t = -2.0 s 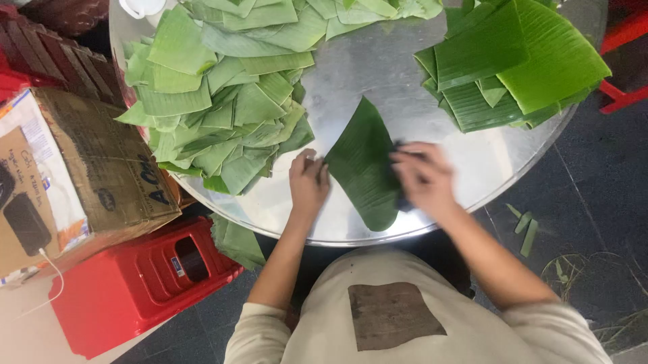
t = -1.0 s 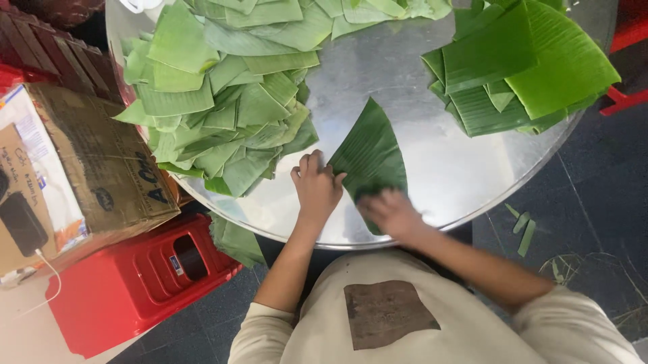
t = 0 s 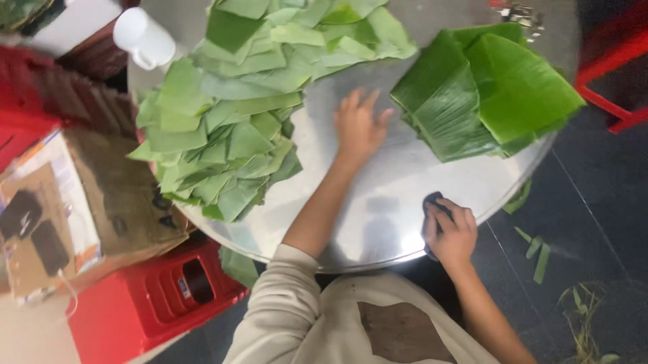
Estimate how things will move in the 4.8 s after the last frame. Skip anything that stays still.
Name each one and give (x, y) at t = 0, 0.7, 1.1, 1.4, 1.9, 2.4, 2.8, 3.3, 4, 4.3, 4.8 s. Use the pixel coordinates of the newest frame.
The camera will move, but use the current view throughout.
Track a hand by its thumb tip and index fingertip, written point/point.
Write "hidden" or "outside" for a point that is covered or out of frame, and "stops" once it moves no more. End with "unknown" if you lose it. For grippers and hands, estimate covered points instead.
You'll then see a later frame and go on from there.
dark wiping cloth: (432, 207) (427, 202) (425, 200) (427, 202) (427, 200) (402, 210) (352, 216) (343, 211) (322, 177) (338, 143) (338, 144)
squarish banana leaf piece: (177, 139) (177, 139) (177, 139) (177, 139) (192, 152) (356, 173) (347, 173) (334, 162) (342, 164) (332, 179) (327, 176)
dull green banana leaf piece: (287, 165) (287, 165) (288, 176) (273, 174) stops
left hand: (392, 110)/(377, 94) (267, 162)/(269, 160) (316, 189)/(304, 193) (272, 168)/(253, 145) (245, 156)/(235, 143) (365, 237)/(358, 221) (352, 232)/(324, 192) (351, 234)/(306, 175) (348, 223)/(311, 180) (342, 219)/(308, 177) (341, 222)/(307, 176)
right hand: (432, 212)/(427, 208) (426, 206)/(422, 202) (424, 204)/(421, 200) (425, 204)/(422, 201) (426, 203)/(423, 200) (402, 211)/(400, 205) (349, 223)/(348, 225) (332, 203)/(331, 203) (321, 183)/(319, 180) (336, 150)/(332, 148) (333, 151)/(332, 149)

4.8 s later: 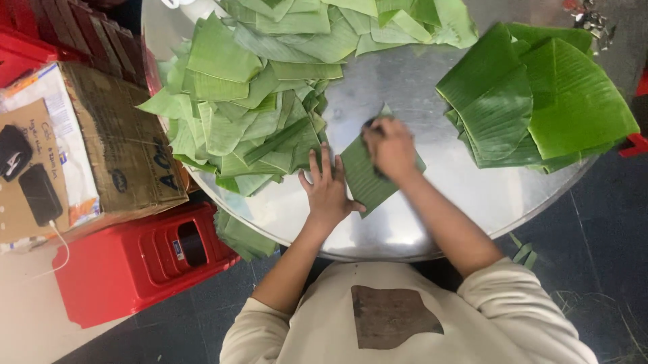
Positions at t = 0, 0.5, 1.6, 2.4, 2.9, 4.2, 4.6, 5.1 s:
dark wiping cloth: (372, 128) (371, 144) (369, 200) (405, 117) (472, 211) (360, 161) (416, 174) (456, 212)
squarish banana leaf piece: (375, 167) (376, 170) (383, 158) (380, 164) (384, 161) (394, 176) (383, 176) (398, 181)
left hand: (366, 212)/(336, 159) (366, 214)/(336, 158) (367, 218)/(337, 159) (367, 216)/(339, 162) (345, 168)/(341, 155) (375, 234)/(374, 218) (377, 224)/(377, 218) (367, 177)/(362, 171)
right hand: (365, 135)/(364, 132) (369, 154)/(370, 151) (368, 211)/(364, 207) (402, 119)/(402, 114) (481, 200)/(481, 194) (350, 167)/(352, 166) (414, 178)/(410, 172) (454, 213)/(453, 207)

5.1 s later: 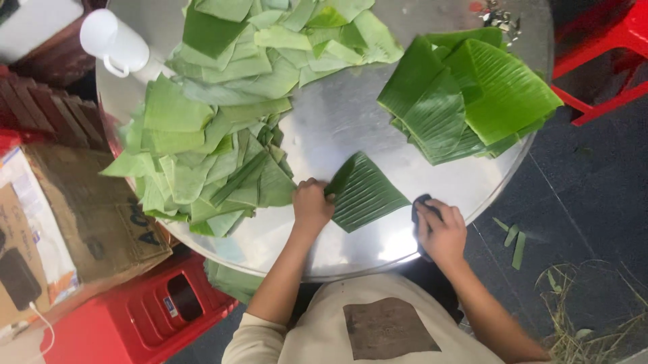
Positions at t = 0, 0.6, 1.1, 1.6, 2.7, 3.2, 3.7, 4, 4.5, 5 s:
dark wiping cloth: (421, 210) (422, 211) (417, 207) (418, 206) (417, 208) (418, 207) (422, 211) (395, 209) (335, 179) (327, 121)
squarish banana leaf piece: (364, 192) (454, 87) stops
long curved banana leaf piece: hidden hidden hidden hidden (206, 131) (199, 128) (359, 191) (363, 201) stops
dull green banana leaf piece: (273, 185) (273, 185) (273, 185) (277, 188) (267, 213) stops
left hand: (334, 195)/(328, 190) (385, 115)/(364, 96) (276, 165)/(262, 151) (294, 179)/(296, 172) (170, 115)/(176, 115) (156, 131)/(143, 126) (314, 156)/(312, 148) (335, 188)/(327, 168) (342, 233)/(314, 185) (361, 231)/(343, 187)
right hand: (420, 212)/(417, 206) (421, 211)/(419, 208) (417, 207)/(415, 204) (417, 206)/(415, 203) (416, 206)/(414, 204) (416, 205)/(414, 203) (423, 203)/(424, 200) (394, 205)/(392, 201) (336, 187)/(330, 184) (325, 125)/(323, 122)

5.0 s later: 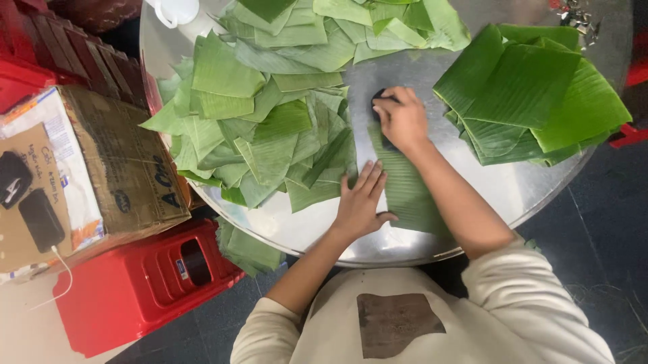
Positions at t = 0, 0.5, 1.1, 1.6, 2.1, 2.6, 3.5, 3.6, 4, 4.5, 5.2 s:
dark wiping cloth: (380, 103) (390, 132) (407, 129) (389, 156) (389, 168) (395, 167) (404, 175) (405, 195) (421, 223) (458, 183) (396, 192)
long curved banana leaf piece: (409, 192) (415, 186) (412, 183) (418, 183) (424, 180) (422, 179) (422, 180) (423, 177) (423, 180) (407, 180) (417, 180)
left hand: (397, 222)/(386, 174) (374, 161)/(369, 142) (367, 155)/(369, 144) (370, 153)/(369, 143) (376, 157)/(368, 141) (375, 156)/(370, 143) (385, 168)/(373, 143) (386, 167)/(372, 141) (393, 200)/(389, 178) (394, 219)/(379, 182) (387, 218)/(378, 183)
right hand: (376, 107)/(375, 103) (388, 140)/(379, 134) (404, 135)/(401, 126) (385, 162)/(377, 155) (385, 174)/(379, 167) (392, 174)/(382, 164) (399, 188)/(390, 180) (402, 209)/(392, 200) (406, 217)/(400, 218) (445, 192)/(442, 183) (384, 204)/(382, 196)

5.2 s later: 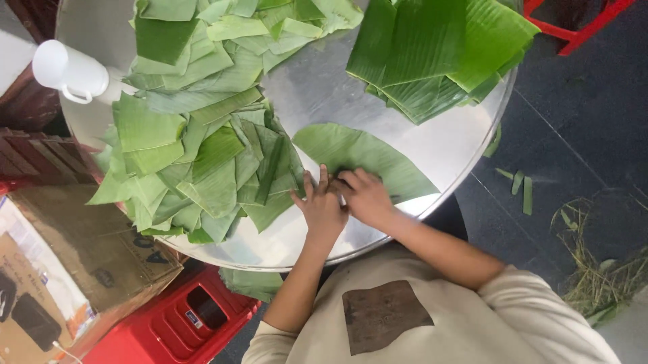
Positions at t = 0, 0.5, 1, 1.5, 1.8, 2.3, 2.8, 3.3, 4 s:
dark wiping cloth: (341, 182) (350, 161) (438, 148) (434, 145) stops
long curved banana leaf piece: (364, 162) (362, 166) (362, 166) (360, 162) (363, 161) (342, 179) (372, 147) (381, 162) (376, 169)
left hand: (351, 207)/(330, 178) (357, 209)/(331, 177) (372, 222)/(358, 198) (340, 215)/(344, 212) (290, 234)/(292, 233) (255, 290)/(235, 276) (341, 200)/(328, 180) (336, 183)/(330, 172) (336, 189)/(333, 172)
right hand: (343, 195)/(339, 189) (355, 177)/(348, 171) (445, 137)/(441, 130) (358, 215)/(349, 197) (359, 220)/(346, 198) (372, 204)/(362, 195) (365, 103)/(368, 99) (412, 169)/(413, 146) (346, 135)/(344, 131)

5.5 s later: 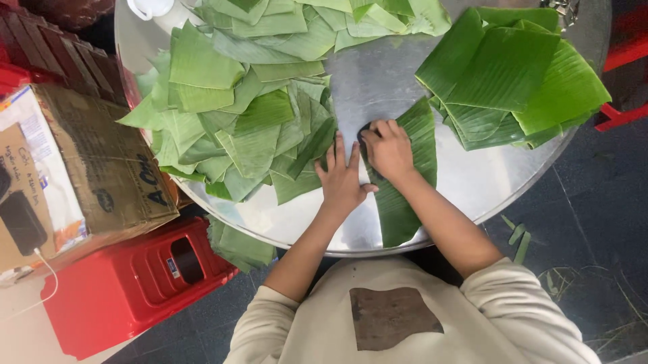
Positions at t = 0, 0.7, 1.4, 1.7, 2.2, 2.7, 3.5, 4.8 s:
dark wiping cloth: (366, 136) (381, 151) (396, 132) (422, 119) (421, 113) (424, 116) (382, 169) (390, 241)
right hand: (364, 138)/(364, 136) (378, 153)/(378, 154) (393, 133)/(389, 128) (421, 127)/(411, 119) (420, 130)/(408, 119) (425, 126)/(413, 121) (386, 177)/(377, 173) (387, 251)/(382, 255)

